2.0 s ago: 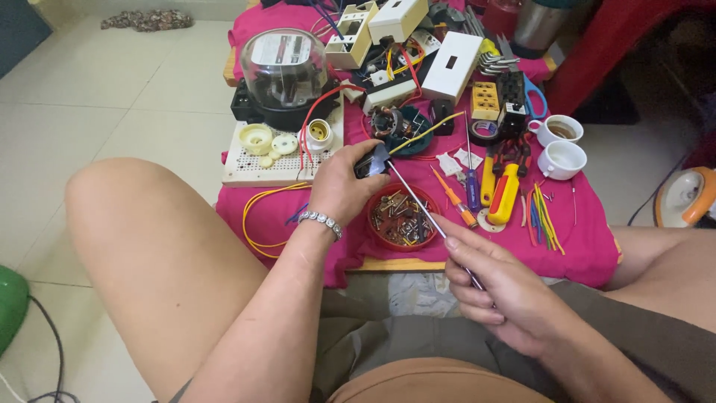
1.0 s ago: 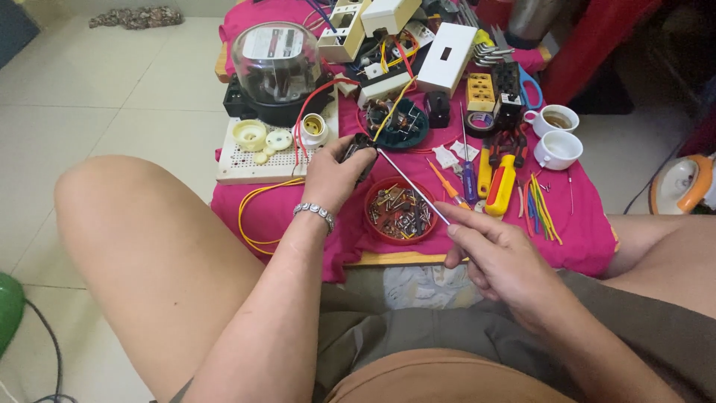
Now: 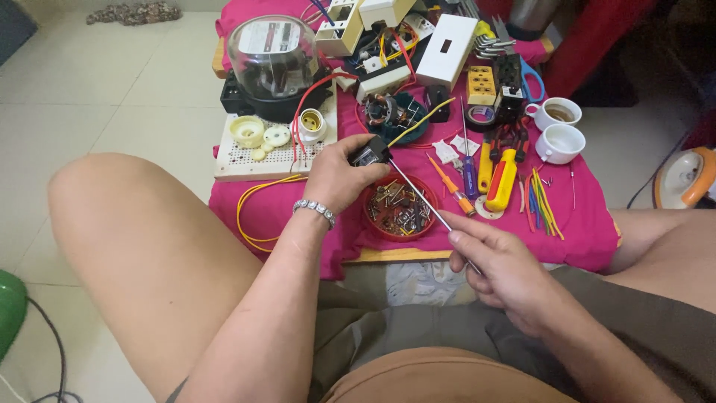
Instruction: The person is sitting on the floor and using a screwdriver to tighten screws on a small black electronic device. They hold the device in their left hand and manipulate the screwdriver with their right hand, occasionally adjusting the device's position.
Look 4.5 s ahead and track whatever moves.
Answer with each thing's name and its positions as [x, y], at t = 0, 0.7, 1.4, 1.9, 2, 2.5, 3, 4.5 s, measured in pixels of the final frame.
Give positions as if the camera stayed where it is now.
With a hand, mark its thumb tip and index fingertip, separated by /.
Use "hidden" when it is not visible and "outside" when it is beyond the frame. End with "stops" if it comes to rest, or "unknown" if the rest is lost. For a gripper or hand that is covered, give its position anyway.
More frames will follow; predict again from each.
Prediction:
long screwdriver with red handle: [445, 225] [444, 217] [443, 211] [445, 213] [446, 216] [449, 213] [448, 210] [444, 215]
short yellow wire: [422, 120] [421, 125] [410, 119] [413, 126] [414, 128] [416, 130] [416, 131] [416, 137]
right hand: [458, 238]/[439, 217] [456, 249]/[448, 215] [456, 236]/[448, 215] [471, 221]/[454, 218] [464, 231]/[450, 222] [467, 239]/[459, 217] [464, 246]/[461, 217] [466, 228]/[450, 225]

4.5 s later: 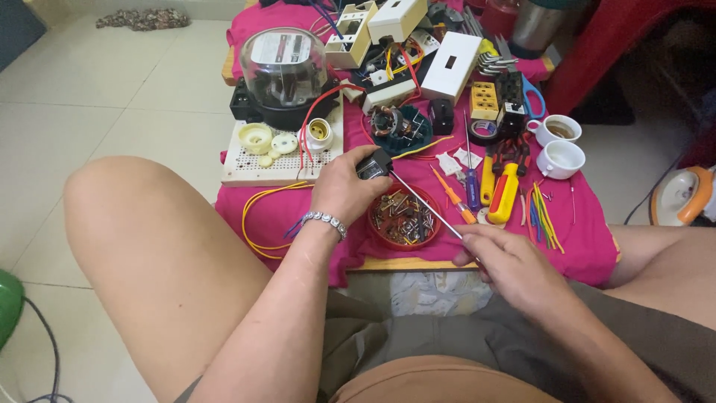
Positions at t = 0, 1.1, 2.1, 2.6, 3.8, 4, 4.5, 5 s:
small black electrical device: [374, 166] [374, 166] [375, 167] [375, 167] [397, 181] [398, 183] [375, 154] [365, 152]
long screwdriver with red handle: [450, 226] [452, 224] [452, 225] [451, 225] [453, 164] [454, 170] [559, 181] [450, 196]
short yellow wire: [423, 149] [422, 150] [422, 153] [422, 151] [443, 183] [443, 189] [553, 196] hidden
left hand: [386, 185]/[377, 151] [387, 186]/[377, 153] [385, 186]/[378, 152] [387, 186]/[378, 152] [404, 205]/[408, 165] [405, 207]/[410, 166] [390, 171]/[376, 141] [374, 156]/[362, 138]
right hand: [472, 239]/[455, 236] [471, 246]/[461, 236] [469, 248]/[458, 233] [464, 259]/[457, 228] [463, 197]/[462, 179] [465, 202]/[467, 193] [549, 210]/[565, 210] [470, 227]/[462, 203]

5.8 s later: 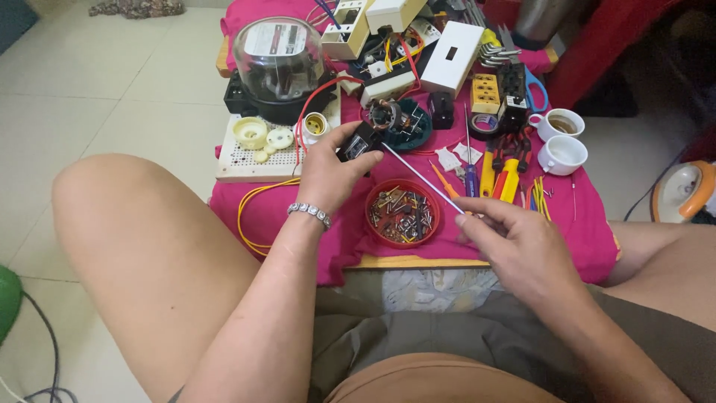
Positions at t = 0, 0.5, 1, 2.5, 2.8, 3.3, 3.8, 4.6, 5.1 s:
long screwdriver with red handle: [449, 200] [450, 210] [452, 210] [452, 217] [451, 212] [447, 219] [452, 219] stops
right hand: [470, 224]/[456, 204] [461, 234]/[461, 219] [466, 231]/[466, 218] [469, 228]/[456, 219] [466, 227]/[456, 215] [455, 242]/[447, 225] [462, 235]/[455, 224] [472, 227]/[453, 215] [466, 230]/[450, 221]

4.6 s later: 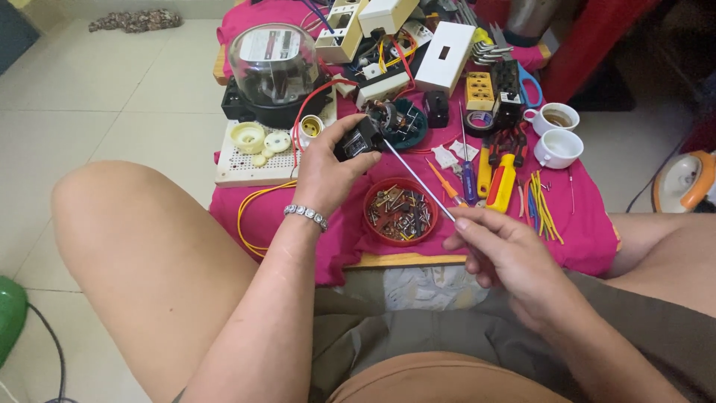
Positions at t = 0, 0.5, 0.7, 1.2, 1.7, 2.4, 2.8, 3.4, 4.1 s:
left hand: [373, 163]/[363, 120] [373, 162]/[364, 121] [374, 161]/[366, 119] [374, 161]/[365, 118] [373, 162]/[365, 118] [374, 162]/[366, 120] [374, 162]/[364, 120] [374, 163]/[366, 119] [362, 158]/[348, 125]

